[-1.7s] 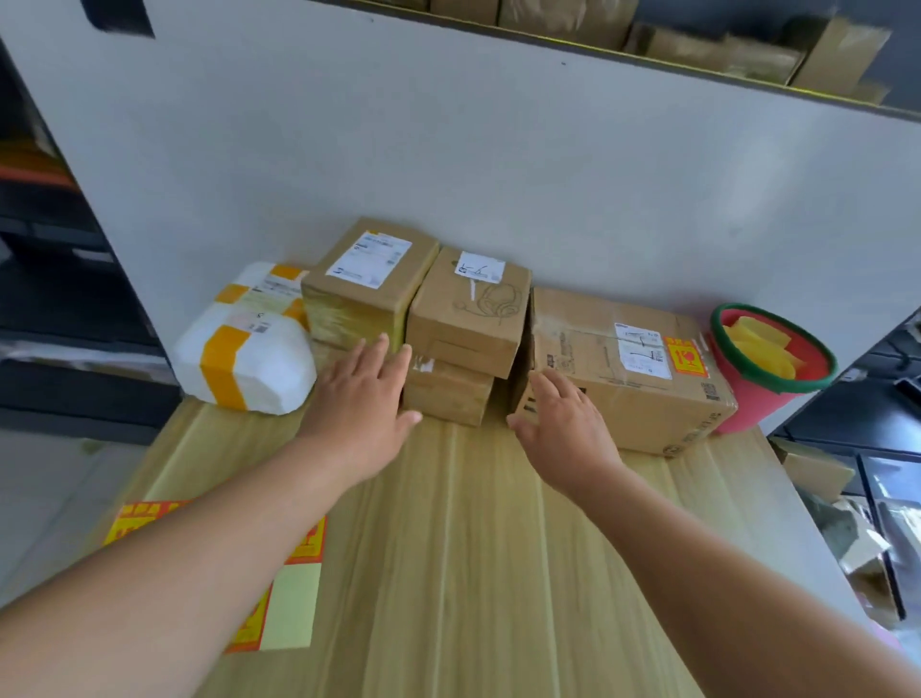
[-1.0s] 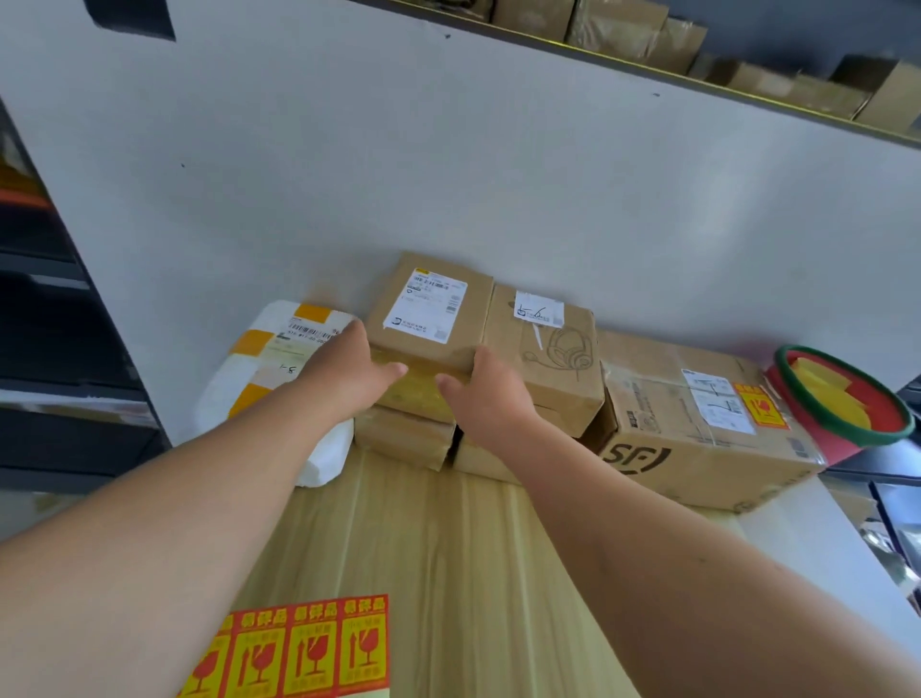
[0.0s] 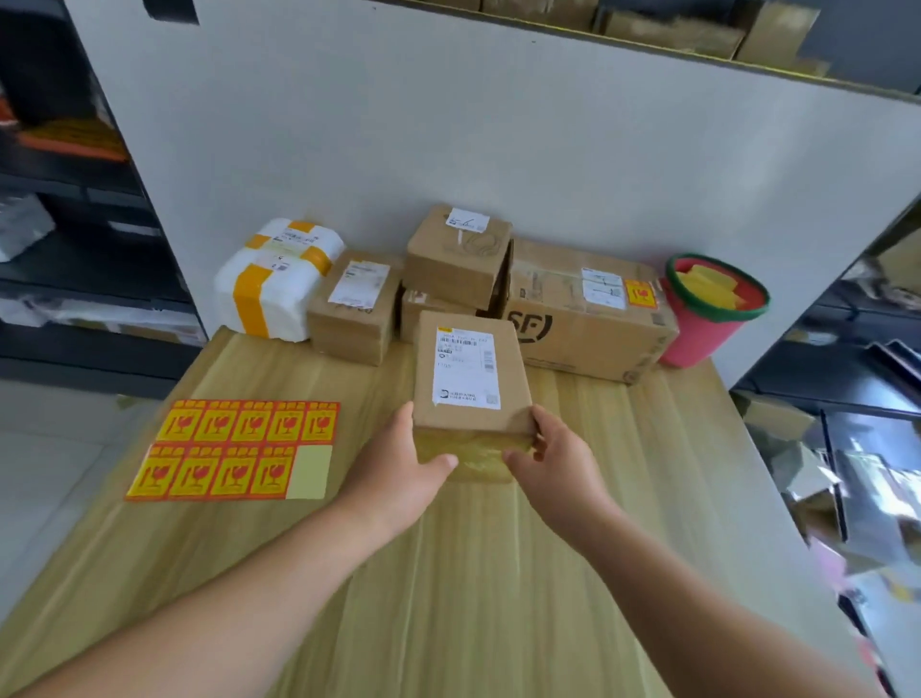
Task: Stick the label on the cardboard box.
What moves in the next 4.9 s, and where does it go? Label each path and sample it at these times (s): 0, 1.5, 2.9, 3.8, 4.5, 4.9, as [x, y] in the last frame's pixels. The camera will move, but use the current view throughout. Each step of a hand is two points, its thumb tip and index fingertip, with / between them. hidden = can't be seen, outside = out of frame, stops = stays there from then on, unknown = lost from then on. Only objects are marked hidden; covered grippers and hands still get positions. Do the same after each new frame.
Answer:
cardboard box with yellow tape and shipping label: [471, 391] [504, 466] stops
sheet of red and yellow fragile stickers: [235, 450] [233, 446] [247, 436] [245, 390] [272, 391] [276, 406]
red and yellow fragile sticker: [319, 422] [319, 422] [299, 373] [282, 344] [315, 328] [341, 335]
red and yellow fragile sticker: [286, 422] [286, 422] [278, 398] [265, 376] [305, 368] [295, 380]
left hand: [452, 449]/[412, 391] [266, 455]/[255, 406] [269, 362]/[274, 368] [289, 315]/[291, 316] [281, 321]/[293, 325] [262, 337]/[277, 343]
right hand: [505, 450]/[510, 424] [312, 439]/[339, 421] [313, 375]/[302, 359] [290, 313]/[285, 306] [333, 316]/[317, 318] [374, 325]/[358, 325]

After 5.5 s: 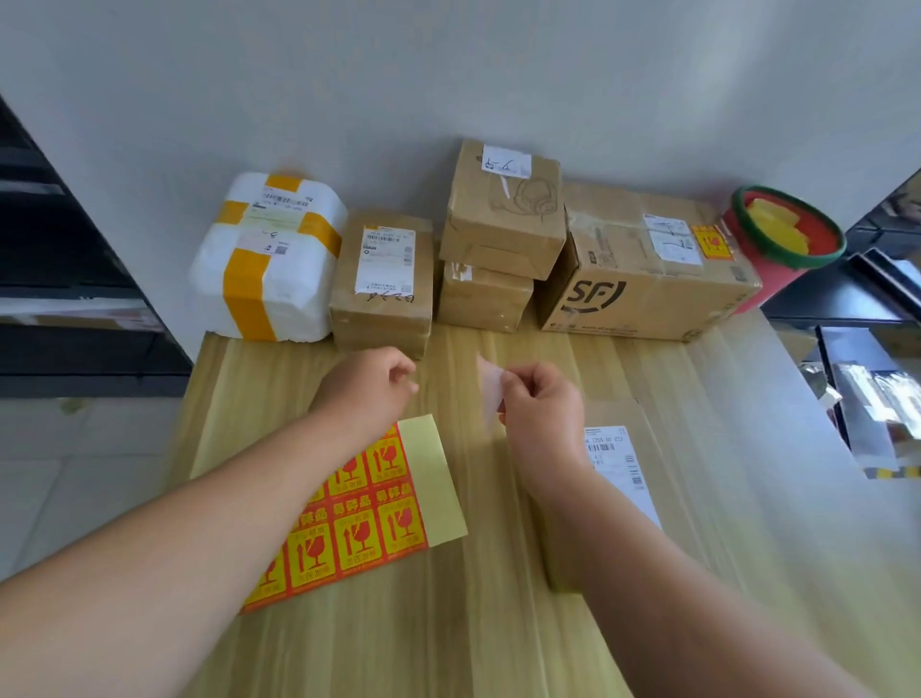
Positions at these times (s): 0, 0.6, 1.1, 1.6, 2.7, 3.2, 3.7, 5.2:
red and yellow fragile sticker: [491, 389] [470, 413] [558, 456] [724, 466] [617, 546] stops
left hand: [413, 381]/[415, 369] [469, 413]/[472, 410] [538, 428]/[552, 439] [659, 446]/[639, 406] [590, 541]/[590, 501] [602, 553]/[588, 494] [605, 547]/[590, 487] [608, 559]/[586, 497]
right hand: [511, 376]/[498, 382] [471, 392]/[447, 412] [569, 445]/[571, 460] [736, 468]/[751, 478] [638, 541]/[633, 538] [636, 542]/[636, 537] [636, 544]/[632, 534] [629, 556]/[609, 533]

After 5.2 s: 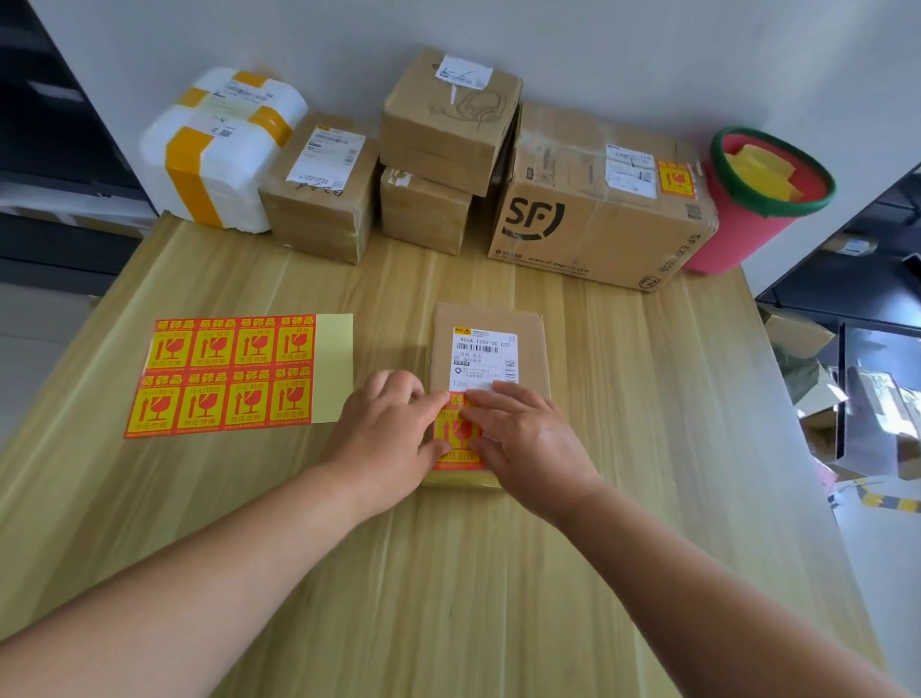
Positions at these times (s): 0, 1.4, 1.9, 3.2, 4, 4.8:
cardboard box with yellow tape and shipping label: [488, 380] [488, 380] [488, 380] [561, 383] [737, 344] [734, 324]
red and yellow fragile sticker: [459, 430] [457, 430] [457, 430] [536, 410] [738, 359] [753, 329]
left hand: [450, 439]/[448, 384] [410, 513]/[429, 474] [404, 509]/[431, 450] [552, 448]/[545, 410] [752, 393]/[742, 359] [748, 348]/[721, 293]
right hand: [471, 440]/[466, 424] [477, 528]/[472, 472] [473, 514]/[480, 470] [587, 450]/[612, 417] [787, 398]/[816, 378] [787, 343]/[819, 321]

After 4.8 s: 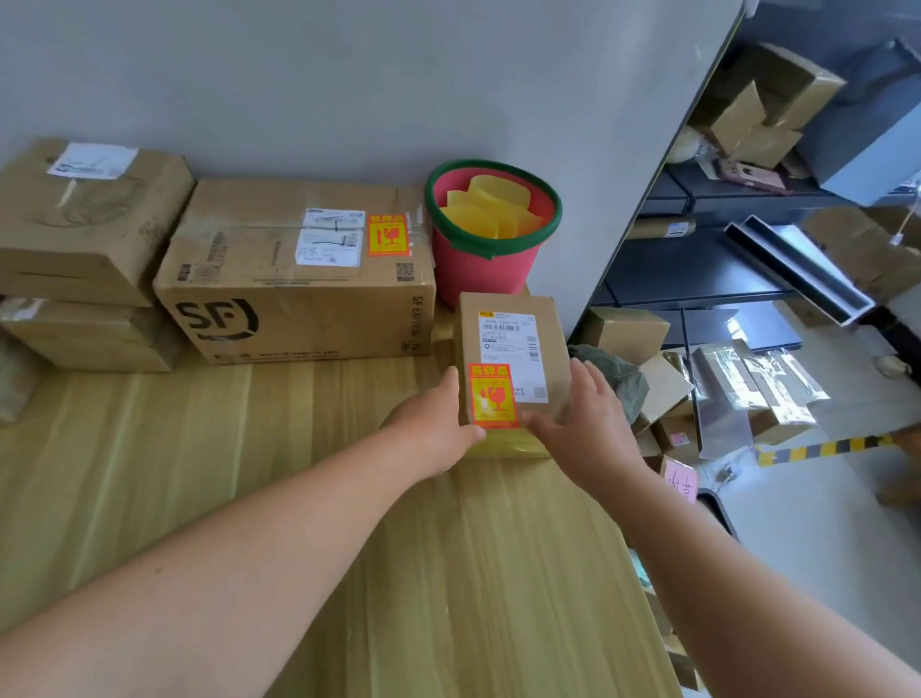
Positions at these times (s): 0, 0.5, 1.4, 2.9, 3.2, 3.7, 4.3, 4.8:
cardboard box with yellow tape and shipping label: [509, 371] [531, 368] stops
cardboard box with headphone drawing: [86, 219] [86, 219] [92, 215] [83, 686] [97, 651] stops
left hand: [482, 424]/[453, 358] [179, 363]/[153, 292] outside outside outside outside outside outside
right hand: [521, 409]/[558, 369] [227, 368]/[265, 292] [61, 253]/[135, 219] outside outside outside outside outside

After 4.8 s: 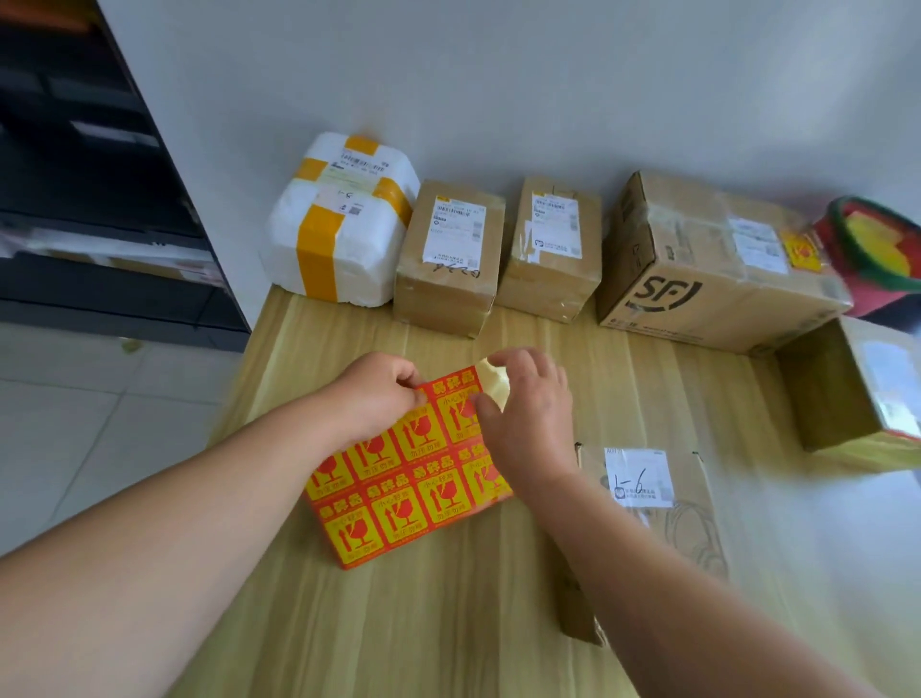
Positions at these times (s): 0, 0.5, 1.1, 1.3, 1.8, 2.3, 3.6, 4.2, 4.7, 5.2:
sheet of red and yellow fragile stickers: [410, 463] [423, 449] [432, 459] [437, 462] [431, 474] [426, 462] [411, 448] [387, 431] stops
red and yellow fragile sticker: [459, 404] [468, 409] [483, 415] [480, 417] [489, 423] [484, 417] [573, 400] [584, 426] [705, 471] [776, 500]
left hand: [425, 395]/[430, 404] [475, 373]/[493, 376] [483, 373]/[508, 377] [480, 373]/[496, 372] [496, 377]/[510, 377] [490, 370]/[513, 371] [455, 362]/[456, 332] [597, 420]/[588, 421] [698, 451]/[717, 459] [768, 479]/[768, 481]
right hand: [476, 391]/[490, 357] [483, 368]/[479, 358] [516, 363]/[498, 371] [506, 371]/[492, 375] [515, 369]/[503, 385] [525, 372]/[515, 387] [605, 388]/[589, 393] [593, 414]/[575, 419] [729, 465]/[708, 457] [804, 500]/[814, 512]

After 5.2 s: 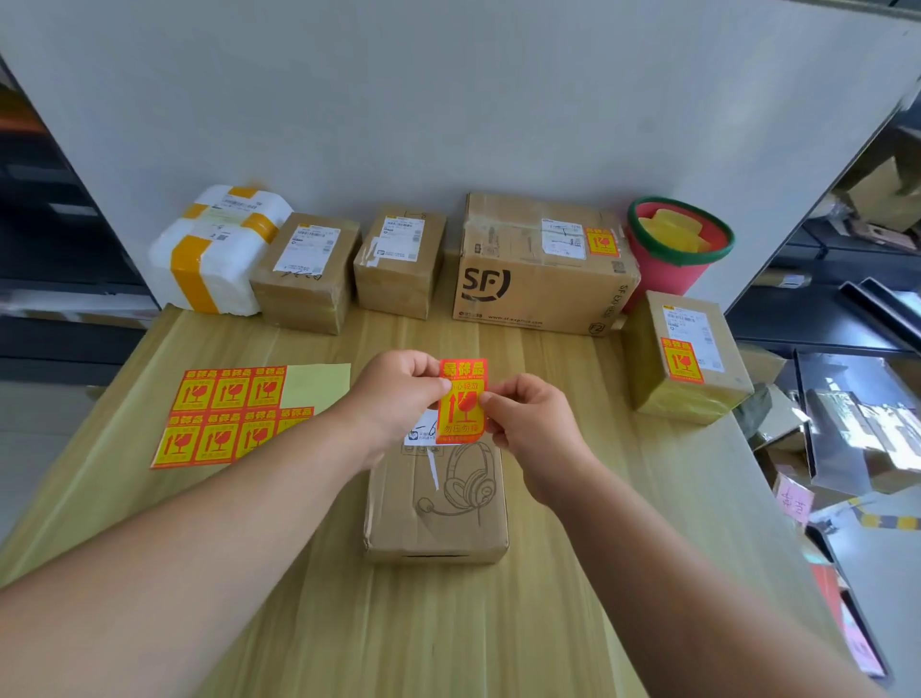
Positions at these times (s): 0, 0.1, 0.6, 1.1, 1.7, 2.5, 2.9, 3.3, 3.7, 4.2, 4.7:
red and yellow fragile sticker: [462, 400] [464, 404] [480, 430] [476, 433] stops
left hand: [445, 380]/[450, 384] [446, 384]/[450, 390] [419, 415]/[415, 379] [435, 440]/[440, 413] [435, 440]/[442, 418] [437, 440]/[441, 416] [441, 439]/[445, 414] [443, 438]/[447, 421] [468, 450]/[457, 451] [456, 477]/[454, 450] [455, 503]/[449, 481]
right hand: [483, 398]/[484, 403] [485, 402]/[488, 407] [500, 433]/[504, 436] [497, 432]/[498, 437] [496, 431]/[493, 435] [495, 436]/[491, 438] [488, 438]/[494, 434] [492, 424]/[502, 431] [481, 438]/[474, 422] [487, 452]/[484, 432] [490, 495]/[482, 470]

